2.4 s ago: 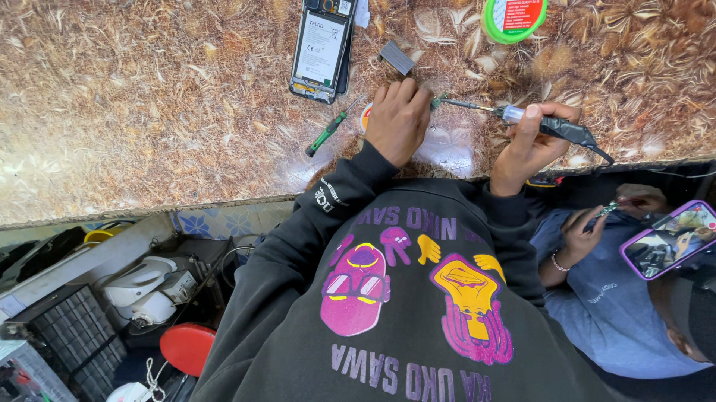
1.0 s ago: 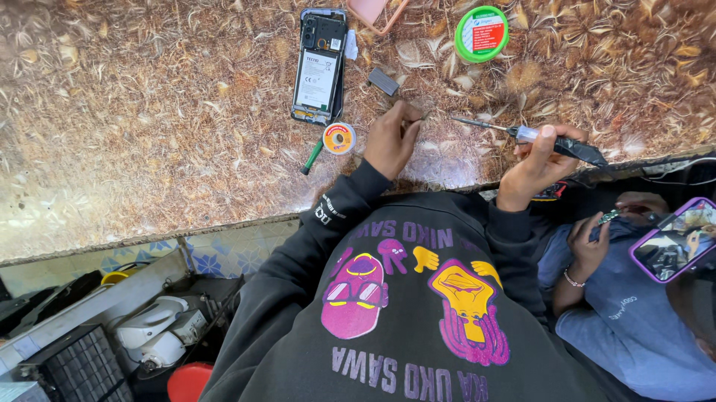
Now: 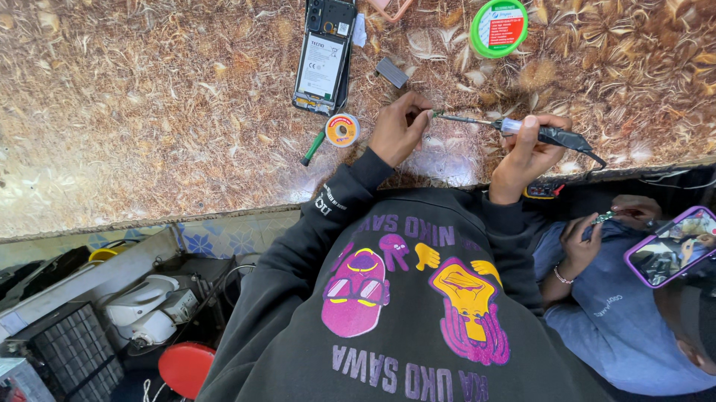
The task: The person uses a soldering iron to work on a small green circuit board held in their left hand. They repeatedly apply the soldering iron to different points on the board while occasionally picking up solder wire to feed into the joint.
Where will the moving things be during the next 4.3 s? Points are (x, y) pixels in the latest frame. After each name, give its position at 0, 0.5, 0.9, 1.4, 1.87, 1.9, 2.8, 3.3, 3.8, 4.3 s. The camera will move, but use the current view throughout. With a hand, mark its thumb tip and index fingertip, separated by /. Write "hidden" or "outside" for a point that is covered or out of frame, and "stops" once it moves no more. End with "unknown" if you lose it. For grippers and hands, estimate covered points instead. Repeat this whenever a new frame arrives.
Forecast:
soldering iron: (521, 130) (520, 128) (519, 128) (522, 130) (616, 149) (616, 152) (581, 162) (579, 161) (559, 141) (541, 130)
small green circuit board: (435, 113) (436, 114) (435, 114) (437, 114) (438, 110) (437, 114) (446, 123) (443, 124) (434, 126) (430, 128)
left hand: (427, 114)/(430, 109) (428, 115)/(430, 110) (428, 114)/(429, 110) (429, 116)/(432, 112) (429, 114)/(432, 115) (429, 115)/(431, 117) (436, 128)/(435, 120) (433, 131)/(432, 121) (429, 130)/(426, 124) (422, 129)/(423, 123)
right hand: (535, 117)/(533, 120) (533, 116)/(532, 118) (533, 116)/(531, 118) (535, 117)/(535, 118) (641, 155)/(658, 152) (641, 154)/(652, 152) (604, 164)/(626, 159) (605, 156)/(603, 161) (580, 140)/(633, 139) (563, 120)/(569, 115)

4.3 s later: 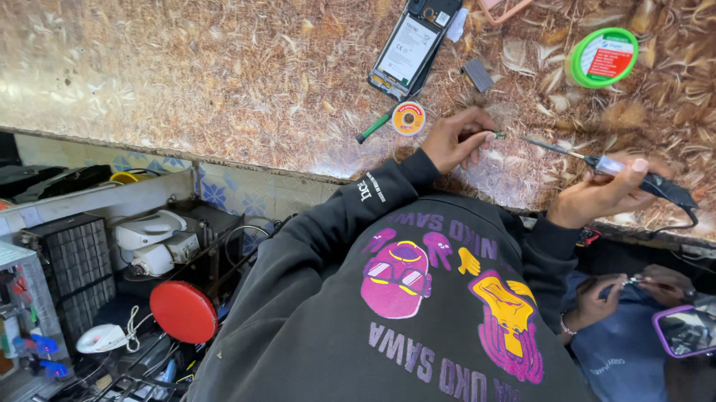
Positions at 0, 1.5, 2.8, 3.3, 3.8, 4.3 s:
soldering iron: (613, 168) (592, 158) (592, 158) (648, 193) (689, 219) (693, 239)
small green circuit board: (499, 135) (500, 127) (501, 127) (523, 137) (489, 134) (518, 160)
left hand: (491, 134)/(493, 129) (493, 129)/(492, 125) (493, 129)/(492, 125) (514, 137)/(516, 132) (483, 134)/(484, 131) (505, 165)/(506, 153)
right hand: (642, 163)/(648, 160) (621, 150)/(611, 158) (621, 150)/(612, 158) (686, 191)/(682, 194) outside outside

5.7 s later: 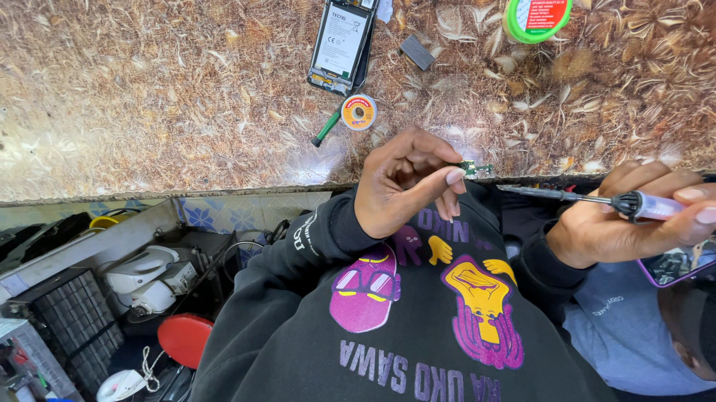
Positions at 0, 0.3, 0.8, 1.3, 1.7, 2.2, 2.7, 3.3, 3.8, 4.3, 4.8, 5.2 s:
soldering iron: (647, 207) (643, 207) (620, 200) (617, 199) (631, 191) (693, 74) (677, 60) (624, 132) (603, 131) (594, 134) (560, 142) (519, 144)
small green circuit board: (473, 169) (471, 165) (474, 160) (475, 160) (472, 150) (471, 136) (480, 142) (440, 128) (421, 117) stops
left hand: (457, 174)/(456, 159) (456, 174)/(453, 159) (461, 174)/(459, 160) (461, 174)/(459, 160) (460, 160)/(457, 149) (456, 139)/(452, 133) (464, 144)/(459, 137) (435, 130)/(431, 128) (428, 125)/(421, 100) (405, 105)/(397, 90) (399, 117)/(397, 113) (413, 116)/(406, 119)
right hand: (706, 206)/(665, 209) (697, 200)/(659, 212) (678, 207)/(645, 211) (659, 206)/(665, 201) (675, 192)/(685, 186) (708, 112)/(715, 83) (678, 85)/(696, 63) (659, 150)/(633, 144) (639, 143)/(616, 144) (628, 145)/(605, 145) (588, 148)/(576, 151) (507, 153)/(524, 137)

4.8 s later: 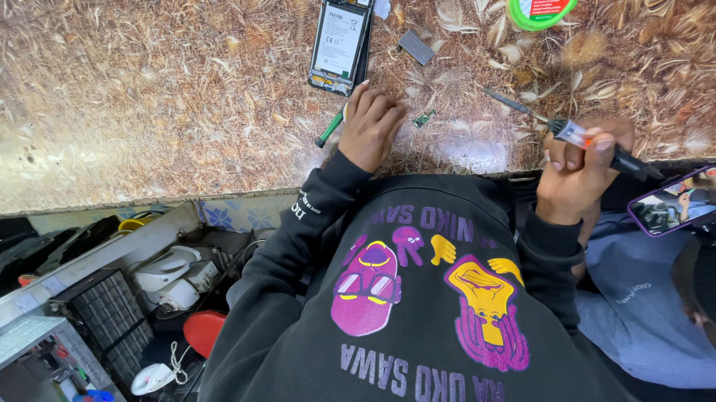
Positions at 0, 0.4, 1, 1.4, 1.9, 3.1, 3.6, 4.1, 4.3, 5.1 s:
soldering iron: (574, 134) (530, 138) (523, 140) (516, 135) (514, 133) (512, 132) (512, 132) (513, 132) (512, 131) (510, 126)
left hand: (405, 115)/(403, 110) (419, 112)/(412, 116) stops
right hand: (604, 140)/(592, 143) (518, 148)/(535, 130) (524, 131)/(526, 128) (516, 127)/(520, 125) (512, 124)/(516, 125) (509, 124)/(513, 124) (510, 123)/(514, 123) (512, 122)/(515, 122) (510, 121)/(514, 121) (508, 114)/(510, 115)

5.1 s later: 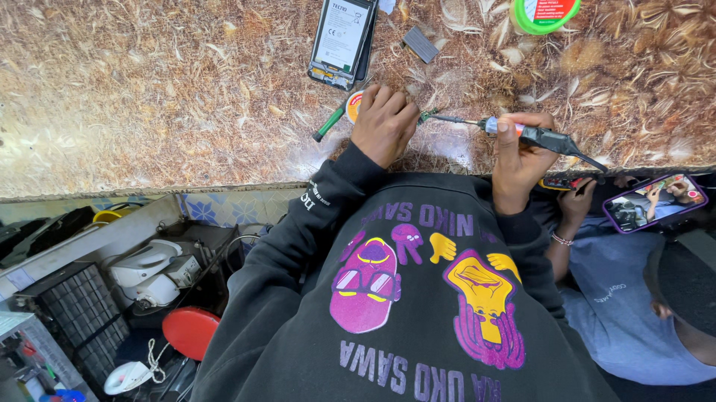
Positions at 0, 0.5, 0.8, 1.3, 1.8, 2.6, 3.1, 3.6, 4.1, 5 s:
soldering iron: (508, 128) (507, 129) (508, 129) (508, 129) (511, 129) (506, 128) (506, 128) (507, 130) (514, 131) (541, 126)
right hand: (507, 117)/(508, 118) (504, 118)/(507, 118) (507, 117)/(510, 117) (507, 116)/(509, 118) (511, 117)/(514, 115) (504, 114)/(507, 116) (506, 115)/(508, 117) (506, 116)/(508, 120) (515, 117)/(517, 118) (551, 115)/(551, 125)

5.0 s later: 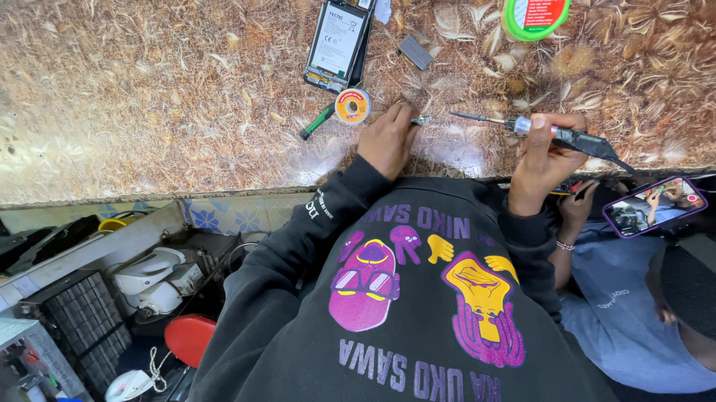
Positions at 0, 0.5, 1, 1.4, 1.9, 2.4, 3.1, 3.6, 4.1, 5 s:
soldering iron: (535, 128) (581, 130) (607, 129) (586, 111) (579, 106) (574, 103) (572, 103) (573, 105) (572, 105) (572, 113)
small green circuit board: (420, 121) (438, 117) (492, 78) stops
left hand: (418, 126)/(417, 116) (436, 122)/(434, 120) (475, 78)/(485, 75) (481, 73)/(479, 75) (480, 73)/(477, 73) (480, 73)/(474, 75) (478, 72)/(474, 75) (479, 71)/(474, 75) (479, 72)/(474, 75) (478, 78)/(478, 74)
right hand: (544, 117)/(545, 127) (602, 123)/(596, 132) (636, 126)/(613, 131) (609, 104)/(598, 113) (600, 99)/(591, 109) (595, 97)/(584, 104) (593, 96)/(585, 104) (595, 98)/(584, 108) (594, 98)/(583, 107) (594, 108)/(583, 107)

